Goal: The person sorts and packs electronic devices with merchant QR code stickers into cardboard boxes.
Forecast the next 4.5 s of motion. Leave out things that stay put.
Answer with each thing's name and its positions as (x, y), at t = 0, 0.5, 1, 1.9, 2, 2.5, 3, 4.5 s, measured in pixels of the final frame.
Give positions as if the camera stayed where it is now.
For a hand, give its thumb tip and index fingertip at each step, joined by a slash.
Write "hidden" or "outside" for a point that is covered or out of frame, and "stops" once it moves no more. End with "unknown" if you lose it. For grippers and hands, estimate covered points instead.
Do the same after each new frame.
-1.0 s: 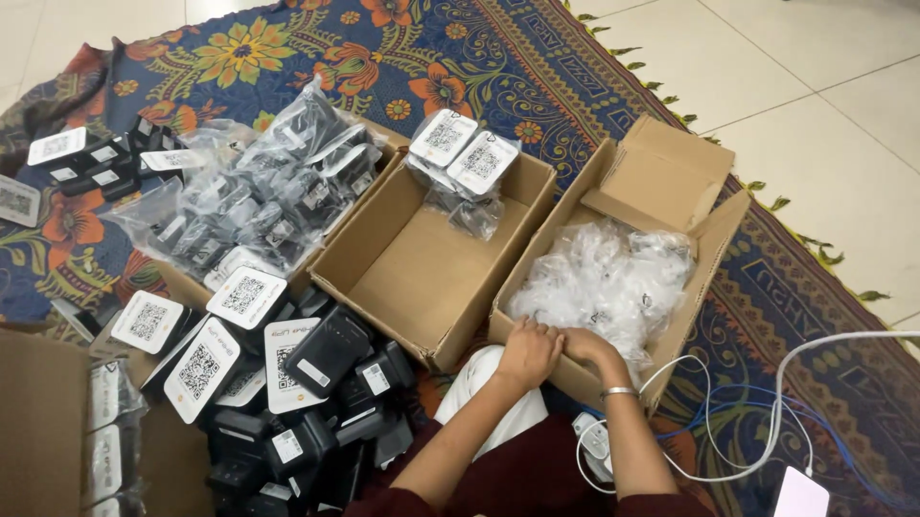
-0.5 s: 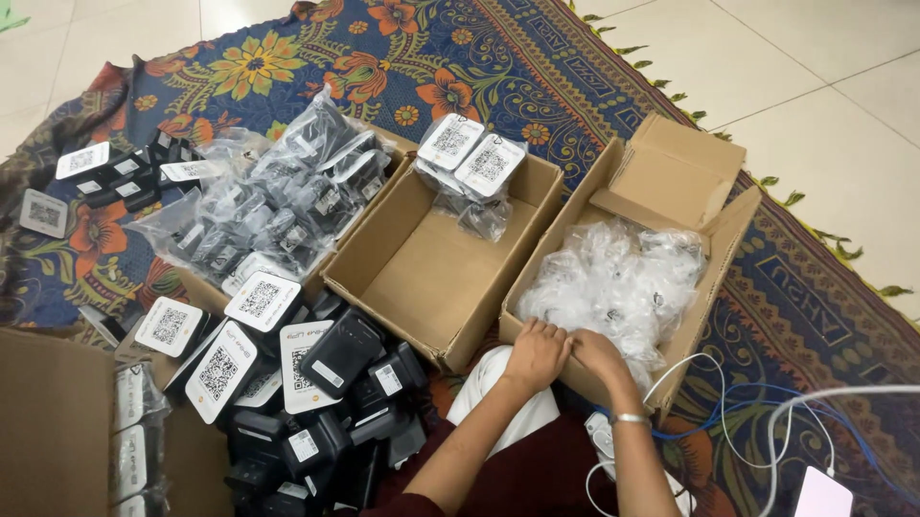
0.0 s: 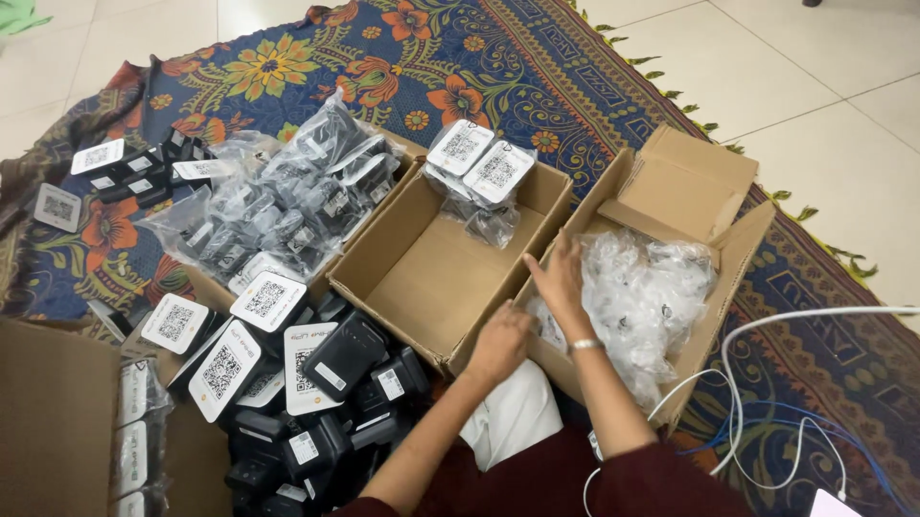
black QR-code device in clear plastic bag: (499, 172) (499, 172) (504, 172) (354, 316) (339, 326) (343, 362) (315, 433) (286, 410)
left hand: (524, 333)/(531, 322) (490, 224)/(485, 200) (506, 207)/(481, 160) (326, 337)/(342, 335) (311, 350)/(331, 346) (305, 398)/(322, 357) (241, 458)/(263, 415) (255, 367)/(304, 361)
right hand: (527, 254)/(556, 229) (520, 248)/(552, 223) (521, 249)/(551, 221) (511, 242)/(543, 222) (505, 252)/(540, 227) (410, 348)/(389, 349) (360, 378)/(304, 403) (289, 484)/(275, 407)

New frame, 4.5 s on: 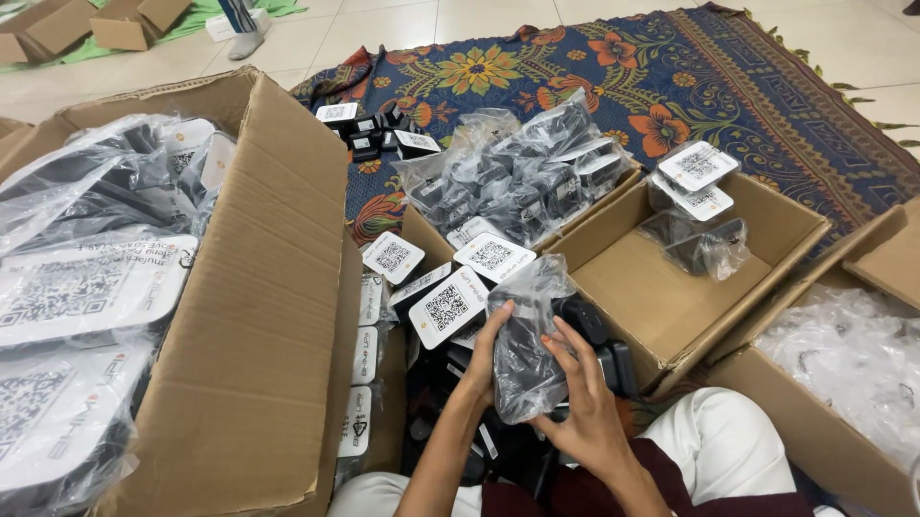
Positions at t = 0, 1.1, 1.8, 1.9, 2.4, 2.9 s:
black QR-code device in clear plastic bag: (528, 349) (574, 369) (543, 381) (549, 379) (576, 380) (590, 360)
left hand: (505, 304)/(538, 314) (571, 374)/(566, 332) (507, 308)/(534, 309) (514, 310)/(541, 318) (555, 339)/(560, 323) (551, 344)/(546, 320)
right hand: (523, 413)/(544, 337) (564, 407)/(574, 351) (540, 425)/(550, 375) (541, 416)/(560, 352) (560, 393)/(613, 311) (615, 368)/(615, 333)

